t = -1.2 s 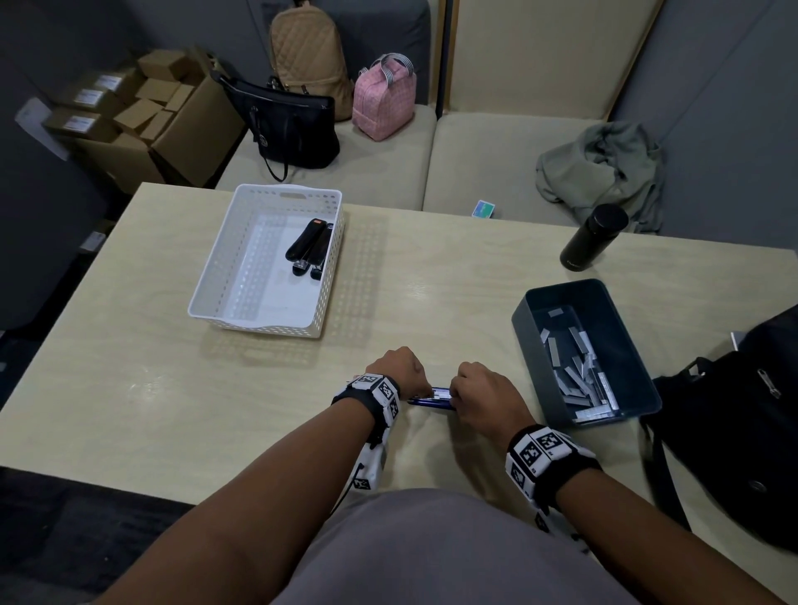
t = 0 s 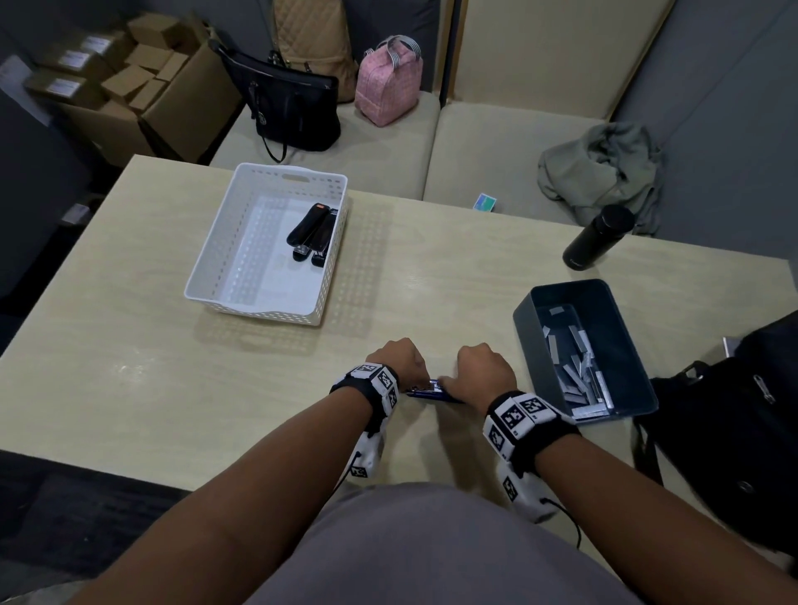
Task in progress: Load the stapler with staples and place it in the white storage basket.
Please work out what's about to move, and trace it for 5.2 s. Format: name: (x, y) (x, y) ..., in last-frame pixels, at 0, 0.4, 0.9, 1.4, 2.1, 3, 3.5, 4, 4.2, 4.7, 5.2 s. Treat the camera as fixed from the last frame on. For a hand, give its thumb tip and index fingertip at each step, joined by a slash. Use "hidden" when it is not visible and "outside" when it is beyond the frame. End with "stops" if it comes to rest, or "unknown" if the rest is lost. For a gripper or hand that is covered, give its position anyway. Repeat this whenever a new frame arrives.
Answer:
right hand: (445, 377)/(464, 371) (445, 386)/(457, 379) (433, 390)/(448, 396) (444, 389)/(464, 392) (440, 384)/(460, 391) (433, 386)/(450, 394) (433, 388)/(454, 392) (440, 386)/(456, 395) (440, 385)/(450, 392) (435, 388)/(455, 392) (434, 388)/(457, 389)

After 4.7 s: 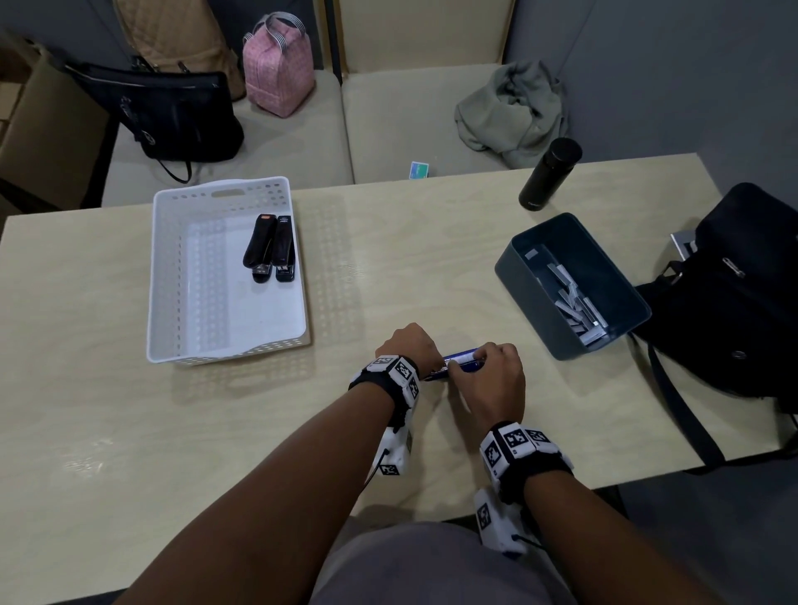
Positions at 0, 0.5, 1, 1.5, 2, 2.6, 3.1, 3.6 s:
blue stapler: (455, 363) (455, 364) (454, 364) (460, 363) (450, 367) (478, 358) (390, 291) (209, 271)
left hand: (434, 362)/(431, 362) (433, 363)/(432, 363) (432, 363)/(430, 363) (437, 368)/(430, 365) (396, 387)/(387, 375) (443, 368)/(444, 351) (357, 262)/(338, 253) (209, 234)/(217, 262)
right hand: (453, 364)/(472, 361) (452, 365)/(473, 358) (454, 362)/(470, 362) (495, 355)/(488, 349) (489, 353)/(488, 352) (492, 323)/(478, 325) (376, 269)/(373, 285) (216, 259)/(244, 281)

